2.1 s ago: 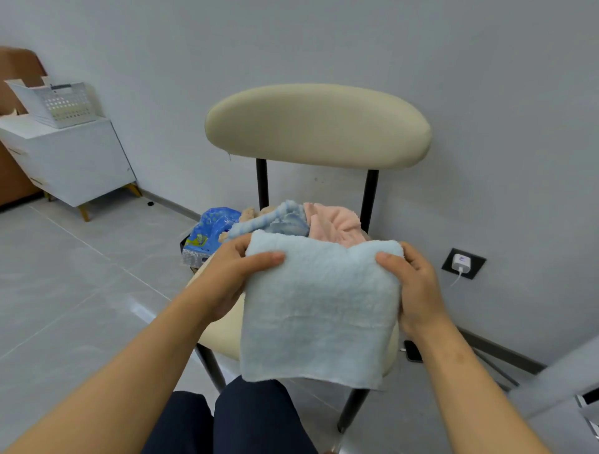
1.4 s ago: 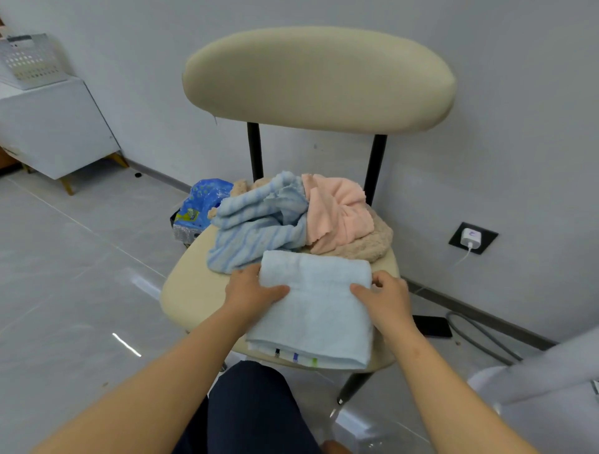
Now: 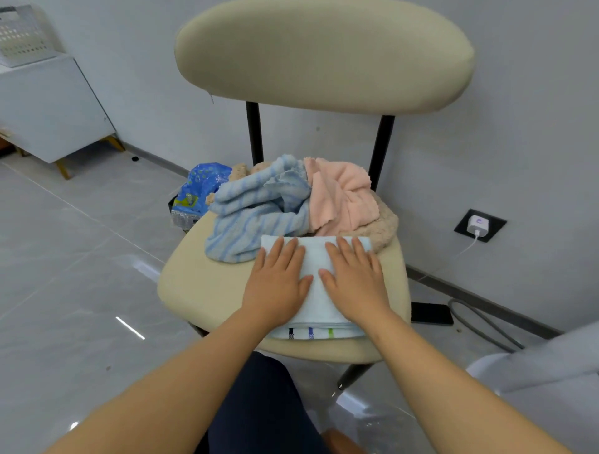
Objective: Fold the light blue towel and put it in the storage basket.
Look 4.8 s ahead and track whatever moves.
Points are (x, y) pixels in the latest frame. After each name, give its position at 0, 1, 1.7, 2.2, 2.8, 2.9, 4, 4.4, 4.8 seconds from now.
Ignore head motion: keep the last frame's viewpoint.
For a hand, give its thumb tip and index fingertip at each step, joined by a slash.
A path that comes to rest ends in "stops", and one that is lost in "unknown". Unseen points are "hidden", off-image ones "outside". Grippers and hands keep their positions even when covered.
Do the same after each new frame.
light blue towel: (315, 286) (313, 299) (218, 237) (121, 84) outside outside outside outside outside
left hand: (315, 271)/(302, 241) (282, 284)/(268, 250) (183, 207)/(202, 221) (74, 51)/(101, 86) outside outside outside outside outside
right hand: (323, 263)/(328, 236) (346, 286)/(365, 257) (251, 211)/(250, 215) (177, 58)/(184, 73) outside outside outside outside outside

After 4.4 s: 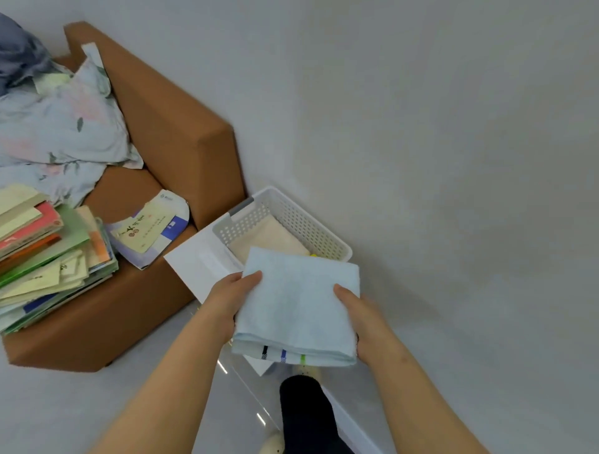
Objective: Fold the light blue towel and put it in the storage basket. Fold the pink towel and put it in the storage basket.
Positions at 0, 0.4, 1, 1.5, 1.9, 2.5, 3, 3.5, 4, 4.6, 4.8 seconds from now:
light blue towel: (298, 306) (285, 239) (275, 240) (276, 242) (274, 245) (272, 245) (265, 240) (265, 240) hidden hidden hidden
left hand: (263, 271)/(261, 276) (261, 208)/(257, 215) (263, 210)/(263, 211) (262, 219)/(268, 208) (254, 225)/(260, 212) (269, 246)/(276, 225) (286, 236)/(290, 232) (413, 382)/(423, 386) unknown
right hand: (331, 286)/(329, 289) (310, 228)/(311, 233) (292, 249)/(295, 251) (285, 257)/(290, 251) (285, 255)/(291, 253) (292, 258)/(299, 252) (304, 252)/(311, 252) outside/(430, 449) unknown

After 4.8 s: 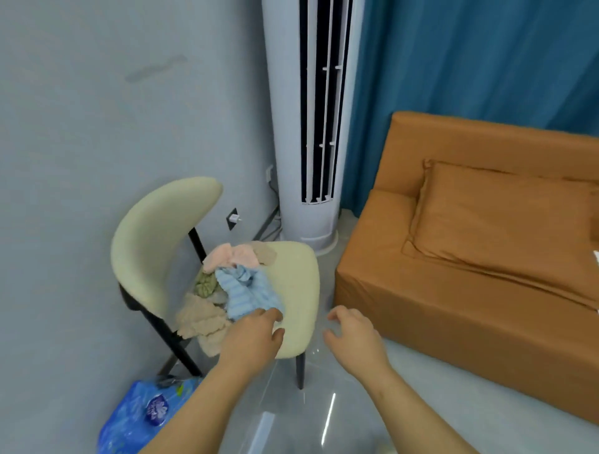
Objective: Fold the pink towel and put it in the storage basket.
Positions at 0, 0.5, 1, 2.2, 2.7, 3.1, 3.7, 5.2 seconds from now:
pink towel: (231, 256) (231, 256) (231, 256) (231, 256) (234, 257) (251, 244) (286, 273) (302, 258)
left hand: (282, 321)/(281, 308) (307, 248)/(302, 246) (276, 234)/(272, 236) (289, 258)/(281, 260) (255, 262)/(242, 255) (266, 243)/(264, 245) (287, 277)/(288, 276) (289, 244)/(291, 240)
right hand: (326, 323)/(327, 310) (335, 240)/(331, 238) (296, 222)/(293, 223) (285, 247)/(279, 248) (276, 252)/(273, 251) (279, 251)/(275, 251) (293, 260)/(286, 257) (289, 241)/(289, 240)

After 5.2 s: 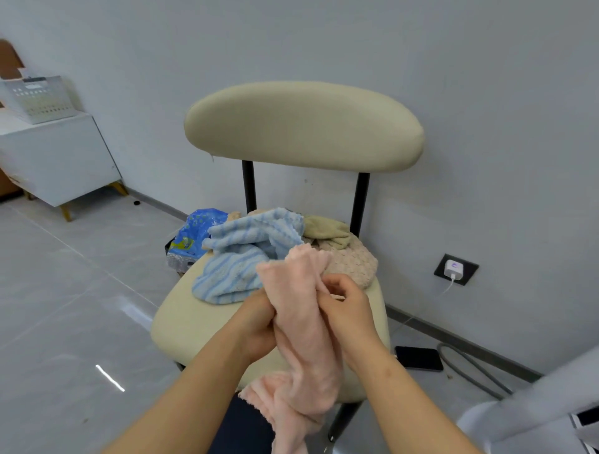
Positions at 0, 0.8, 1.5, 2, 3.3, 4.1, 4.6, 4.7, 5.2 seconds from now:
pink towel: (301, 342) (312, 281) (311, 273) (293, 285) (295, 266) (293, 266) (298, 280) stops
left hand: (300, 281)/(313, 288) (228, 215)/(226, 213) (145, 147)/(147, 153) (217, 224)/(216, 224) (266, 334)/(268, 328) (268, 321)/(264, 315) (246, 322)/(264, 313) (240, 336)/(255, 334) (229, 333)/(244, 322)
right hand: (311, 283)/(311, 282) (383, 226)/(392, 233) (443, 190)/(459, 198) (362, 256)/(364, 253) (317, 320)/(316, 301) (307, 304)/(298, 301) (297, 334)/(310, 328) (292, 356)/(305, 336) (360, 365)/(355, 352)

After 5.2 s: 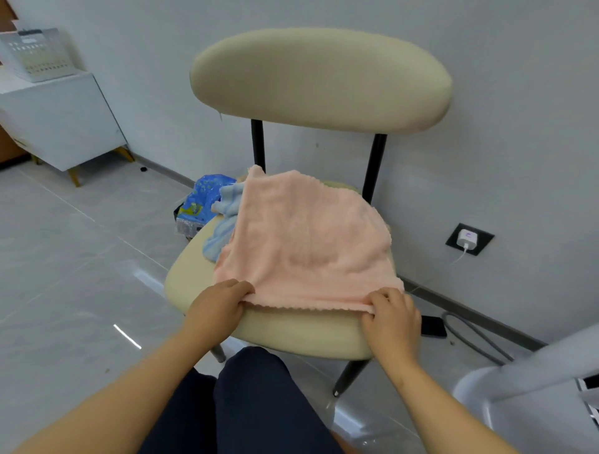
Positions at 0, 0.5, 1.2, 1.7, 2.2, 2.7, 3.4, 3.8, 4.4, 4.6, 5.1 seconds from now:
pink towel: (310, 245) (310, 244) (311, 268) (310, 300) (312, 286) (310, 283) (302, 298) (308, 300) (305, 295) (308, 295) (311, 289)
left hand: (241, 292)/(256, 282) (233, 291)/(238, 290) (255, 305)/(258, 303) (260, 307)/(257, 316) (240, 247)/(248, 247) (241, 274)/(212, 258) (214, 295)/(207, 295) (244, 274)/(225, 245) (217, 247)/(206, 237) (263, 270)/(248, 252) (230, 230)/(233, 230)
right hand: (370, 326)/(366, 314) (387, 304)/(375, 292) (374, 299)/(373, 314) (363, 313)/(369, 330) (390, 254)/(381, 254) (382, 287)/(402, 272) (384, 320)/(391, 301) (379, 282)/(396, 268) (385, 271)/(387, 260) (386, 270)/(386, 257) (400, 248)/(393, 243)

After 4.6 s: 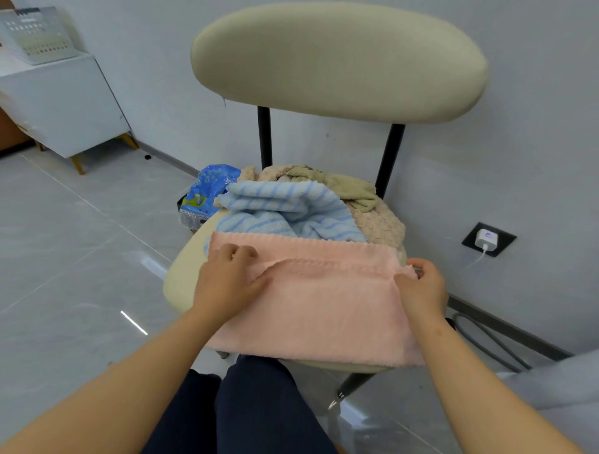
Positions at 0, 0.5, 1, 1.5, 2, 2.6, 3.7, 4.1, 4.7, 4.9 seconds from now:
pink towel: (316, 301) (319, 294) (316, 286) (312, 290) (311, 288) (306, 287) (305, 292) stops
left hand: (268, 272)/(252, 252) (233, 228)/(236, 228) (240, 218)/(240, 221) (236, 230)/(230, 234) (221, 227)/(218, 220) (217, 252)/(207, 244) (212, 256)/(210, 262) (215, 296)/(201, 303) (191, 309)/(193, 313) (203, 316)/(202, 318)
right hand: (401, 275)/(401, 261) (418, 252)/(410, 246) (415, 250)/(411, 245) (377, 260)/(387, 254) (403, 253)/(407, 238) (388, 281)/(407, 268) (375, 276)/(396, 270) (395, 303)/(411, 292) (408, 321)/(407, 325) (411, 321)/(411, 331)

